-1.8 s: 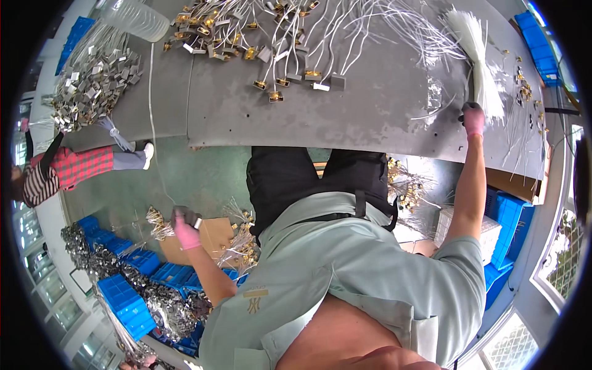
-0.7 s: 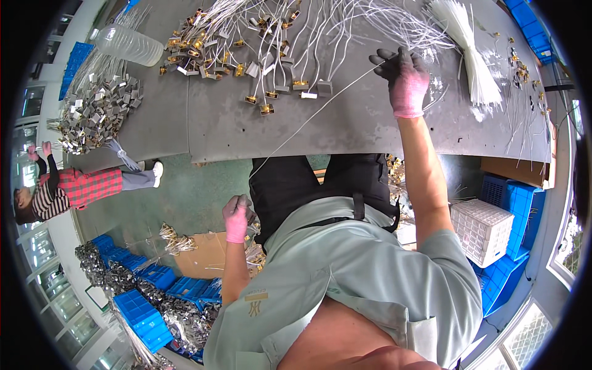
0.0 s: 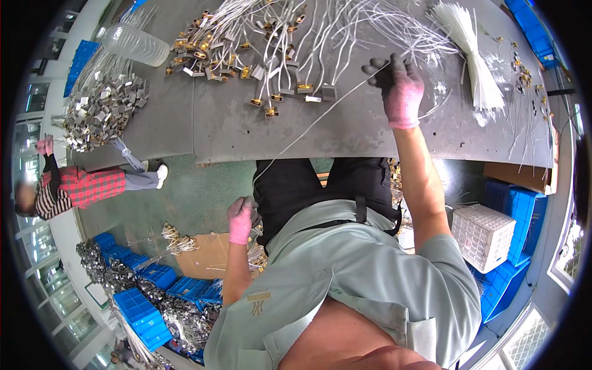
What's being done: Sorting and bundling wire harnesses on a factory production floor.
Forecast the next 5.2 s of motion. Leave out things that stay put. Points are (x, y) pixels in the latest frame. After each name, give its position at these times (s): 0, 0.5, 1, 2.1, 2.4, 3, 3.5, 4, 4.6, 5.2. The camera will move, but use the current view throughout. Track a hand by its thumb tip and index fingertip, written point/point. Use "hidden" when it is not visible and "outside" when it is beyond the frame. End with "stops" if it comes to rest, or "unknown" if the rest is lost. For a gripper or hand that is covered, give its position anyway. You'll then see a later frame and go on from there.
white wire with metal connector: (319, 118) (323, 125) (305, 98) hidden hidden hidden hidden hidden hidden hidden
white wire with metal connector: hidden hidden hidden hidden (222, 42) (240, 138) (281, 130) (298, 113) (291, 88) (351, 46)
thin white insulating sleeve: (410, 48) (368, 79) (328, 49) hidden hidden hidden hidden hidden hidden hidden
thin white insulating sleeve: (438, 105) hidden hidden (431, 93) (426, 96) (373, 76) (373, 23) (351, 46) (308, 59) (387, 30)
left hand: (249, 197)/(253, 207) (288, 187)/(288, 187) (266, 153)/(282, 153) (232, 74)/(221, 62) (227, 82)/(216, 81) (233, 217)/(241, 214) (240, 217)/(245, 214) (238, 216)/(245, 214) (256, 140)/(262, 126) (282, 104)/(286, 80)
right hand: (397, 60)/(390, 60) (317, 124)/(319, 124) (279, 136)/(285, 140) (450, 109)/(448, 106) (437, 109)/(436, 101) (349, 94)/(341, 87) (358, 35)/(348, 33) (325, 75)/(318, 77) (266, 118)/(275, 127) (300, 72)/(301, 77)

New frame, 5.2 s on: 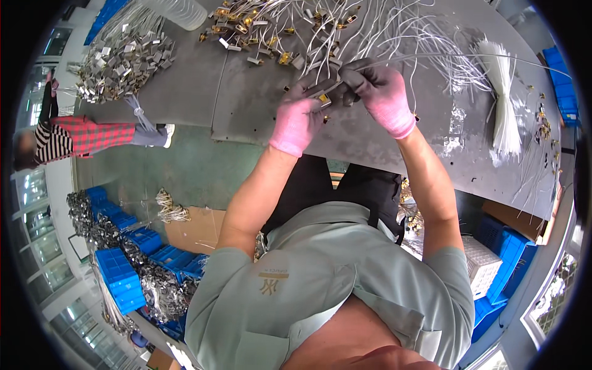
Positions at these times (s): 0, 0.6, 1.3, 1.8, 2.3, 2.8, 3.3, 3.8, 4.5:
white wire with metal connector: (402, 58) (391, 34) (361, 28) hidden hidden hidden hidden hidden hidden
white wire with metal connector: hidden hidden hidden (271, 25) (255, 55) (260, 95) (392, 141) (399, 146) (389, 136)
thin white insulating sleeve: (444, 55) (423, 22) hidden hidden hidden hidden hidden hidden hidden
thin white insulating sleeve: hidden hidden hidden hidden (467, 83) (444, 110) stops
left hand: (318, 99)/(326, 75) (328, 108)/(319, 66) (324, 78)/(317, 50) (256, 66)/(244, 54) (226, 112)/(225, 108) (227, 193)/(236, 207) (298, 187)/(288, 196) (303, 190)/(292, 196) (289, 181)/(279, 192)
right hand: (347, 72)/(345, 77) (333, 81)/(336, 87) (337, 51)/(340, 51) (457, 92)/(459, 88) (468, 90)/(464, 92) (461, 100)/(453, 98) (470, 102)/(463, 100) (470, 106)/(462, 98) (472, 96)/(460, 89)

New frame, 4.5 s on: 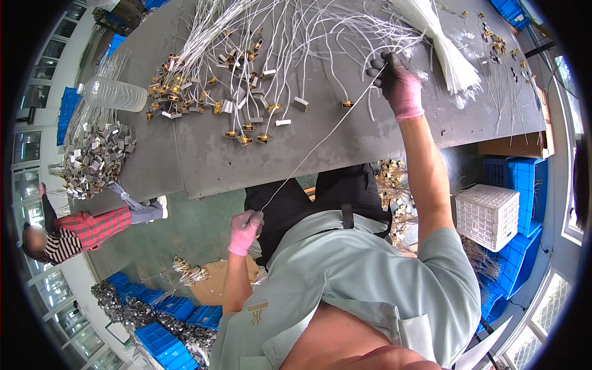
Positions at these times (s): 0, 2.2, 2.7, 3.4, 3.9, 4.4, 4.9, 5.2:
white wire with metal connector: hidden hidden (191, 138) (197, 221) (310, 136) (301, 129) (273, 111) hidden
thin white insulating sleeve: hidden hidden hidden (390, 68) (370, 90) (369, 91) hidden hidden
left hand: (261, 213)/(260, 225) (223, 110)/(221, 106) (199, 187)/(193, 173) (228, 281)/(237, 287) (251, 216)/(251, 227) (246, 217)/(247, 228) (243, 178)/(246, 184) (263, 122)/(256, 115)
right hand: (394, 56)/(381, 56) (410, 80)/(409, 74) (390, 54)/(390, 55) (403, 39)/(397, 38) (367, 43)/(360, 42) (370, 40)/(362, 40) (284, 77)/(286, 82) (270, 102)/(268, 98)

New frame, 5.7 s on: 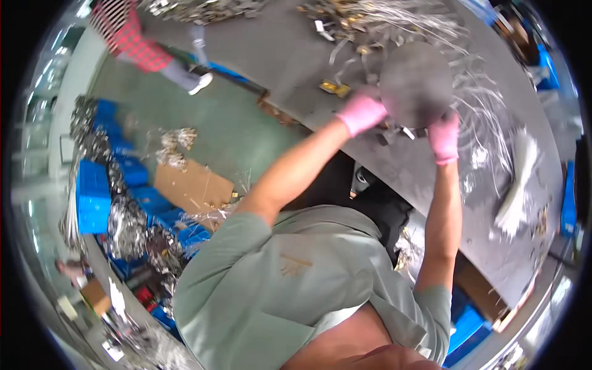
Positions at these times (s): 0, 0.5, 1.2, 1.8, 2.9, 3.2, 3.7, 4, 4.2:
white wire with metal connector: (348, 63) (358, 59) (367, 36) (358, 75) (360, 116) (367, 129) (392, 132) (398, 160) (393, 148)
white wire with metal connector: (338, 46) (347, 50) (349, 26) (339, 72) (342, 158) (377, 177) (386, 155) hidden hidden
left hand: (398, 110)/(397, 108) (354, 86)/(345, 72) (332, 62)/(336, 64) (307, 123)/(315, 123) (262, 183)/(265, 183) (274, 175)/(278, 177) (287, 160)/(287, 172) (293, 147)/(298, 158) (297, 138)/(300, 151)
right hand: (423, 101)/(416, 99) (403, 133)/(393, 135) (358, 127)/(351, 128) (339, 119)/(331, 118) (441, 62)/(431, 54) (459, 68)/(447, 62) (489, 85)/(478, 77) (448, 95)/(436, 93) (464, 102)/(453, 98)

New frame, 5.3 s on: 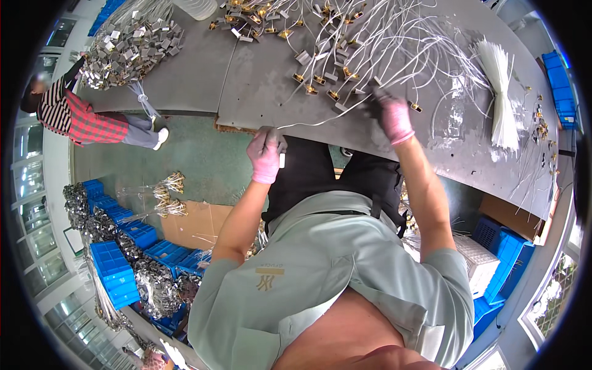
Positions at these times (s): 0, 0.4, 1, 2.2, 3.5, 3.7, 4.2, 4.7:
white wire with metal connector: (356, 105) (357, 62) outside hidden hidden hidden hidden hidden
white wire with metal connector: hidden hidden hidden (373, 27) (329, 77) (355, 57) (349, 46) (301, 29)
left hand: (276, 130)/(281, 136) (321, 82)/(320, 73) unknown
right hand: (375, 89)/(363, 93) (380, 51)/(368, 55) (360, 35)/(359, 32) (415, 26)/(410, 32) (351, 58)/(347, 65) (337, 63)/(335, 74) (327, 65)/(326, 75) (307, 52)/(303, 72)

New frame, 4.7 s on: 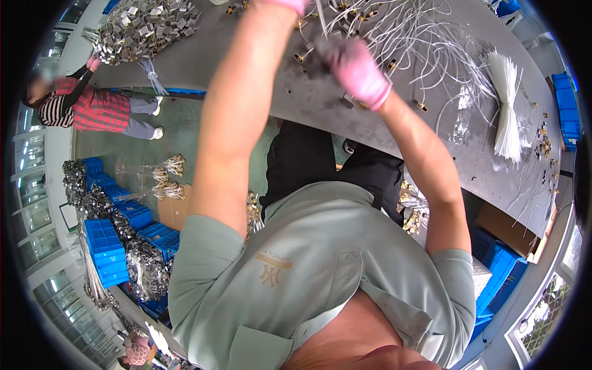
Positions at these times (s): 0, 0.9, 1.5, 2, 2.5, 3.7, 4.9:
white wire with metal connector: (321, 18) (386, 41) hidden hidden hidden hidden hidden
white wire with metal connector: hidden hidden hidden hidden outside (325, 73) (357, 58)
thin white insulating sleeve: hidden (452, 104) (451, 110) (450, 105) (454, 113) (426, 37) (378, 31)
left hand: outside (361, 79)/(363, 70) (319, 33)/(300, 27) (288, 33)/(286, 33) (299, 29)/(297, 28) (239, 163)/(244, 169) (295, 112)/(302, 113)
right hand: (324, 41)/(318, 61) (389, 48)/(364, 46) (436, 133)/(439, 130) (440, 132)/(442, 126) (442, 131)/(441, 126) (388, 25)/(381, 26) (349, 58)/(348, 65)

